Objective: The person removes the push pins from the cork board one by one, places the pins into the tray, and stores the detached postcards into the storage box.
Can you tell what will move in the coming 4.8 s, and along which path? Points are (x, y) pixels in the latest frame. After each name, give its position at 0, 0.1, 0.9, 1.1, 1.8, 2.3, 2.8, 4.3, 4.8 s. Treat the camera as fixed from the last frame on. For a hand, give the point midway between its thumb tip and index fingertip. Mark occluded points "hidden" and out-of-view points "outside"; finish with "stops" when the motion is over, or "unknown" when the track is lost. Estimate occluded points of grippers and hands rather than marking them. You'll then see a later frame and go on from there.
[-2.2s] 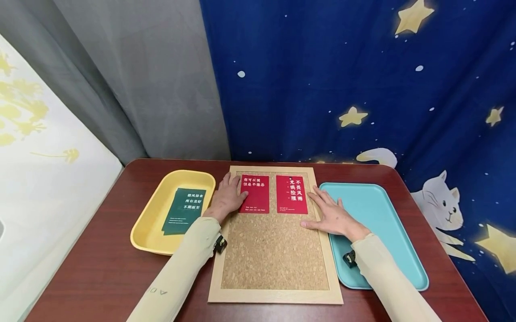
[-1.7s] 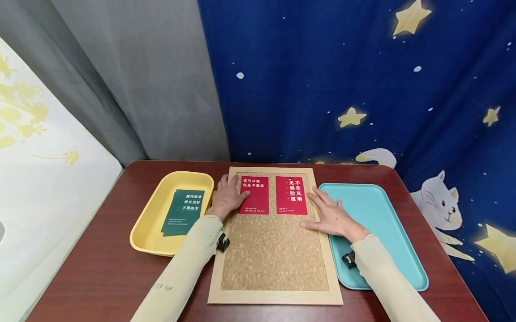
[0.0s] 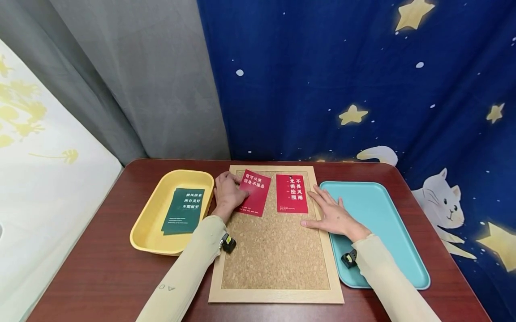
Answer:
red postcard with horizontal white text: (253, 193) (254, 192) (251, 187) (252, 187) (249, 185) (249, 184) (248, 182) (235, 184) (228, 182)
left hand: (240, 188) (239, 187) (240, 177) (241, 176) (240, 172) (238, 170) (236, 169) (222, 172) (214, 171)

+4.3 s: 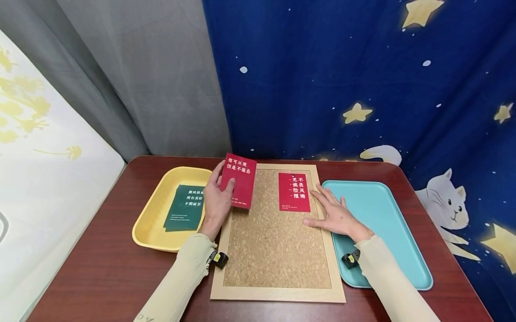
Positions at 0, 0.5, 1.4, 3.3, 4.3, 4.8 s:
red postcard with horizontal white text: (238, 182) (230, 180) (225, 181) (200, 183) (194, 185) (186, 190)
left hand: (224, 169) (217, 168) (210, 168) (182, 173) (175, 175) (167, 178)

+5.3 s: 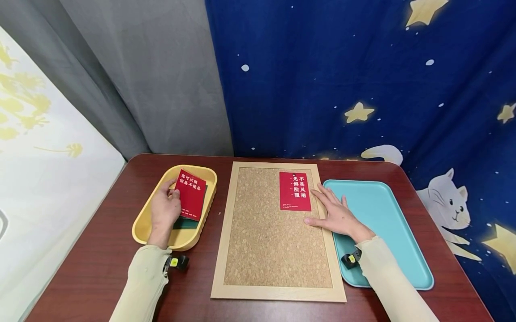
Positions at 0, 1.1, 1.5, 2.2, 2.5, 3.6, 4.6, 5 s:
left hand: (170, 184) (173, 191) (175, 190) (192, 180) (210, 183) (231, 188) (259, 194) (269, 195)

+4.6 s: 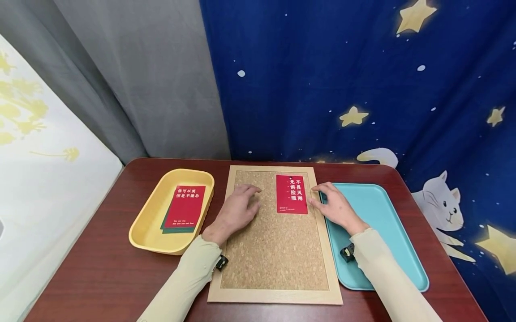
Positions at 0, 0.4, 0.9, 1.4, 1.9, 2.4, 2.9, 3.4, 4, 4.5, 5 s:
left hand: (255, 197) (266, 198) (275, 201) stops
right hand: (306, 195) (304, 193) (302, 190) (301, 190) (300, 189) (299, 186) (299, 184) (297, 181) (295, 178) stops

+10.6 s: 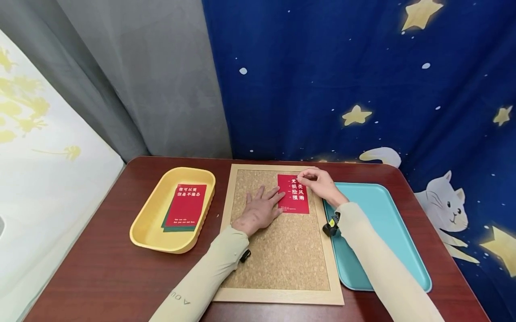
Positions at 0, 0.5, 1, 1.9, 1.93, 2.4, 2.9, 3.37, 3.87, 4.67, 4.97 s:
small metal push pin: (298, 178) (303, 181) (312, 185) (321, 190) (322, 190) (327, 195) (331, 198) (332, 200) stops
right hand: (294, 178) (299, 182) (308, 184) (318, 189) (319, 190) (323, 194) (327, 197) (330, 198) (331, 197) (318, 198) (314, 199)

